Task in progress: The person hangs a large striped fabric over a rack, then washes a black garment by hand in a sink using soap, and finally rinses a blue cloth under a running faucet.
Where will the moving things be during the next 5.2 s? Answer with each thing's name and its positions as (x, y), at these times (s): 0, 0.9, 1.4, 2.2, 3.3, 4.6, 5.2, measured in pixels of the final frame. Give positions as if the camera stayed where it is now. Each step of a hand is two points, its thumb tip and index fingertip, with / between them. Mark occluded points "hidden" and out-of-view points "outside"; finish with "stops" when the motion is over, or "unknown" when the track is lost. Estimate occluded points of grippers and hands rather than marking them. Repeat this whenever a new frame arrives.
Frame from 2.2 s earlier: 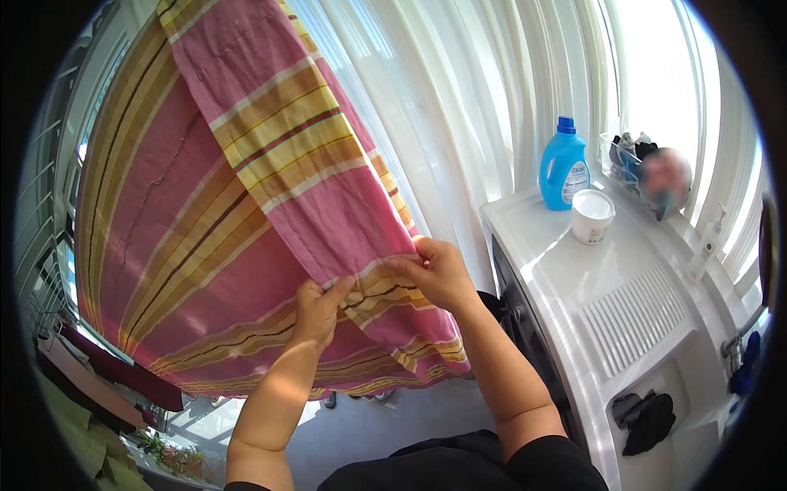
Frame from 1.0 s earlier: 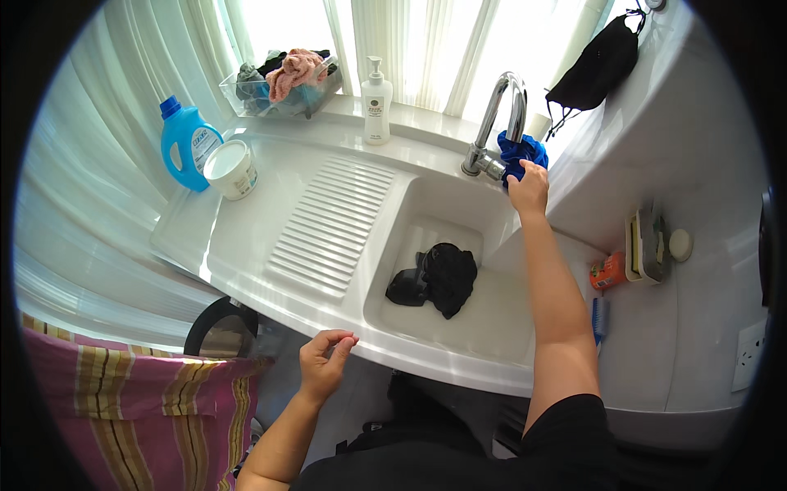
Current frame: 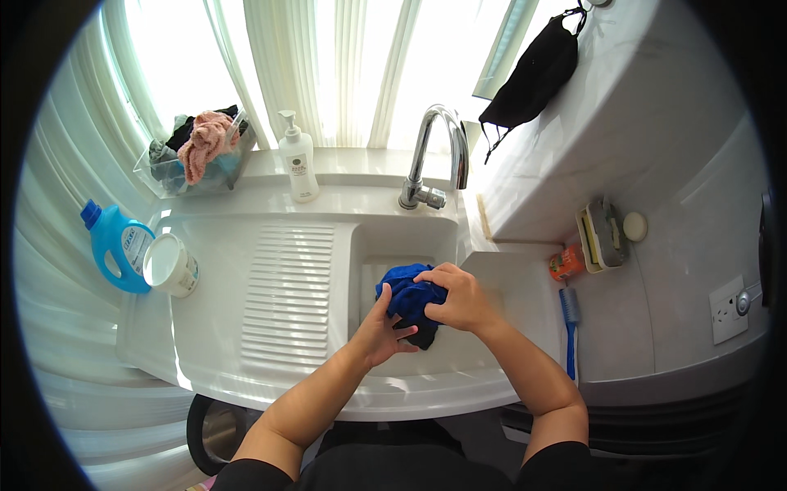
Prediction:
blue cloth: (409, 292) (463, 186) stops
small blue clip: hidden (468, 316) (469, 295) (485, 222) stops
left hand: (385, 283)/(407, 293) (412, 278)/(415, 286) (429, 296)/(430, 300) (411, 300)/(408, 301) (403, 299)/(418, 308) (398, 304)/(400, 325) (398, 295)/(417, 302)
right hand: (434, 300)/(421, 277) (466, 272)/(471, 275) (466, 293)/(467, 289) (483, 242)/(481, 236) (415, 310)/(423, 306) (413, 334)/(411, 319) (440, 294)/(428, 291)

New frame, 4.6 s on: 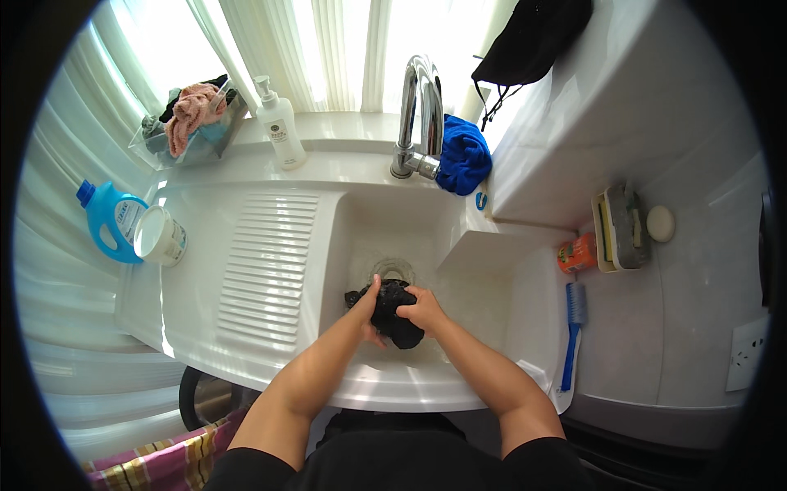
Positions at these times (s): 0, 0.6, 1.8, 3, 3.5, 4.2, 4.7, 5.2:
black garment: (392, 312) (403, 301) (399, 304) (309, 282) (295, 285) stops
white plastic tub: (164, 238) (164, 238) (164, 238) (164, 238) (162, 239) (212, 241) stops
round white tub lid: (150, 232) (150, 232) (150, 232) (150, 232) (152, 233) (201, 225) (177, 214) (169, 215)
left hand: (383, 280)/(388, 300) (379, 271)/(401, 280) (389, 272)/(393, 281) (299, 306)/(284, 271) (156, 242)/(171, 252) (188, 244)/(207, 257) (178, 234)/(169, 229) (174, 242)/(167, 241)
right hand: (397, 313)/(398, 296) (424, 273)/(413, 269) (409, 275)/(399, 284) (292, 277)/(300, 243) (258, 278)/(247, 249) (230, 233)/(220, 230) (195, 206)/(191, 198) (229, 243)/(227, 238)

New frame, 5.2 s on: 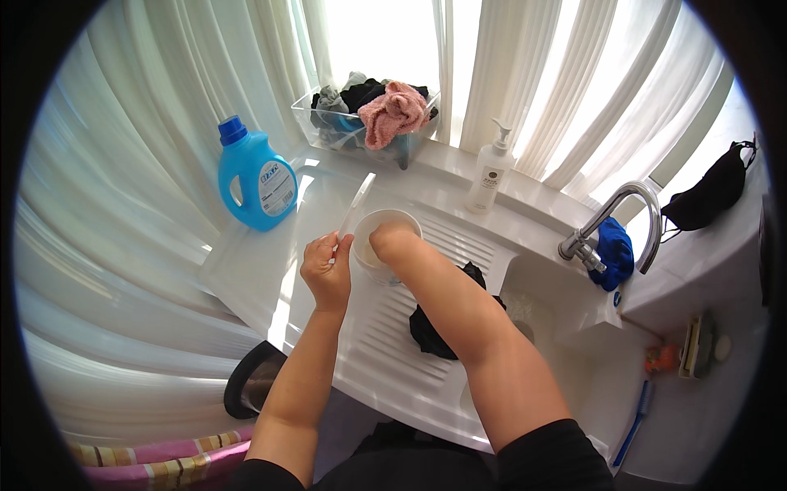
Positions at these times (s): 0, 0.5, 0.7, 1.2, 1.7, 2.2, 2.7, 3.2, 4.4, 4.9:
black garment: (443, 319) (443, 319) (443, 319) (443, 319) (443, 319) (510, 346) (548, 341) (533, 358) (511, 355) (515, 365)
round white tub lid: (354, 209) (352, 209) (370, 210) (386, 237) stops
small lump of white soap: hidden hidden (391, 232) (508, 296) (523, 326) (552, 338) hidden hidden hidden hidden
left hand: (347, 238)/(338, 233) (346, 237)/(338, 231) (364, 241)/(358, 231) (379, 271)/(379, 260) (429, 289)/(428, 262) (528, 333)/(529, 320) (575, 325)/(578, 325) (535, 325)/(537, 324) (515, 333)/(521, 342) (520, 340)/(529, 348)
right hand: (386, 256)/(381, 249) (371, 250)/(370, 245) (390, 228)/(390, 225) (510, 289)/(504, 286) (529, 319)/(522, 316) (555, 335)/(552, 328) (560, 356)/(547, 352) (565, 348)/(560, 341) (520, 361)/(531, 353) (532, 347)/(530, 351)

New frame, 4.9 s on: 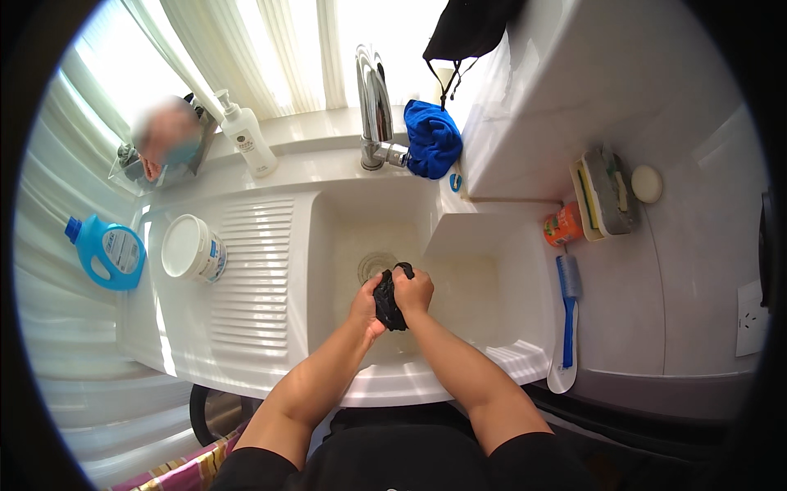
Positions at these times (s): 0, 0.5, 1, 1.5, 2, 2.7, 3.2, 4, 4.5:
black garment: (391, 298) (391, 297) (389, 289) (411, 276) (406, 292) (382, 292) (391, 302) (399, 298) (408, 282)
left hand: (376, 272)/(392, 276) (381, 270)/(394, 276) (378, 272)/(392, 278) (352, 260)/(355, 258) (383, 279)/(397, 274) (372, 274)/(393, 275) (386, 274)/(396, 277) (385, 273)/(404, 275) (373, 252)/(408, 247)
right hand: (390, 274)/(397, 278) (391, 284)/(399, 278) (372, 288)/(385, 289) (475, 234)/(463, 249) (425, 263)/(414, 266) (372, 295)/(387, 279) (396, 278)/(405, 284) (408, 263)/(412, 265) (449, 253)/(400, 261)

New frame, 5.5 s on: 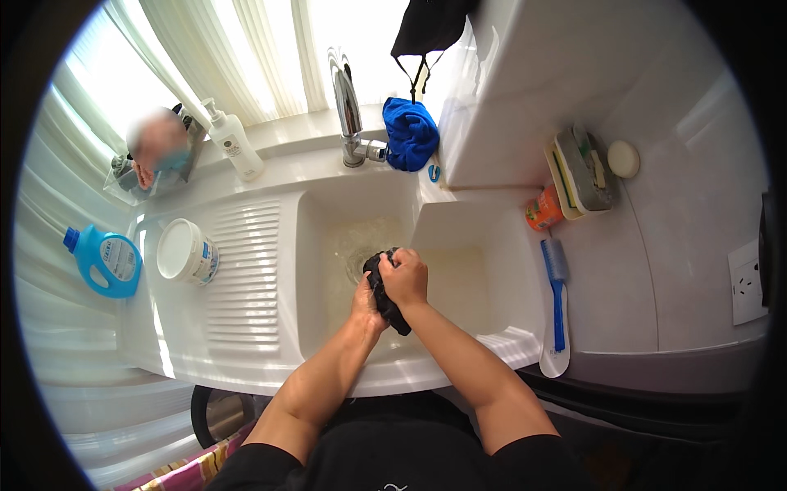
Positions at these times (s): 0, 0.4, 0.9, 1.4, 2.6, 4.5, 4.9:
black garment: (385, 291) (383, 292) (395, 291) (399, 283) (383, 282) (384, 279) (383, 310)
left hand: (363, 264)/(379, 266) (369, 265)/(379, 268) (381, 268)/(381, 265) (374, 320)/(375, 288) (370, 277)/(370, 285) (364, 267)/(381, 264) (369, 266)/(380, 272)
right hand: (372, 269)/(387, 277) (384, 260)/(394, 272) (421, 253)/(432, 257) (397, 326)/(393, 286) (404, 264)/(420, 255) (388, 273)/(398, 247) (372, 287)/(378, 275)

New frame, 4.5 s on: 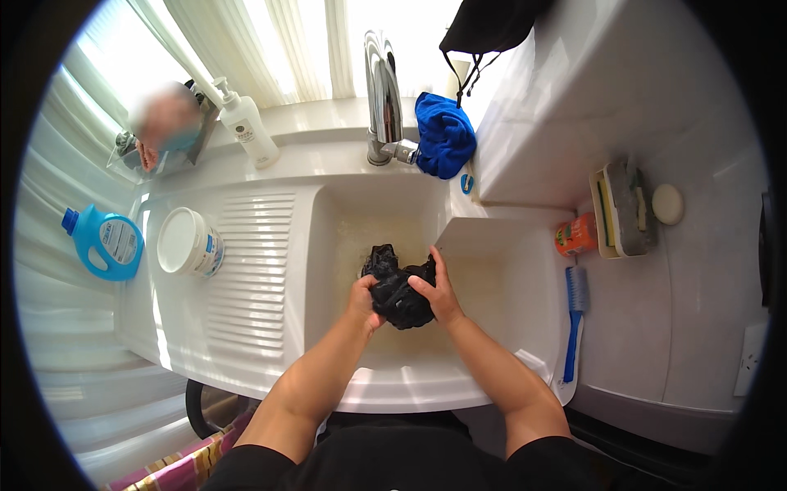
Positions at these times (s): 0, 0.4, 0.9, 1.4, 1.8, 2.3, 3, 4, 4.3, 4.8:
black garment: (400, 288) (396, 321) (404, 296) (399, 298) (394, 301) (397, 310) (385, 307) (409, 310) (398, 291) (397, 284)
left hand: (380, 273)/(397, 271) (384, 272)/(396, 280) (353, 278)/(339, 287) (365, 281)/(366, 291) (373, 270)/(400, 272) (387, 280)/(402, 285) (357, 276)/(366, 284) (384, 266)/(397, 276) (353, 264)/(340, 263) (371, 284)/(347, 286)
right hand: (406, 285)/(418, 257) (386, 297)/(394, 284) (426, 293)/(446, 269) (406, 310)/(395, 298) (392, 302)/(407, 259) (388, 289)/(396, 287) (386, 315)/(381, 307) (399, 270)/(403, 275) (434, 275)/(450, 259) (390, 339)/(390, 304)

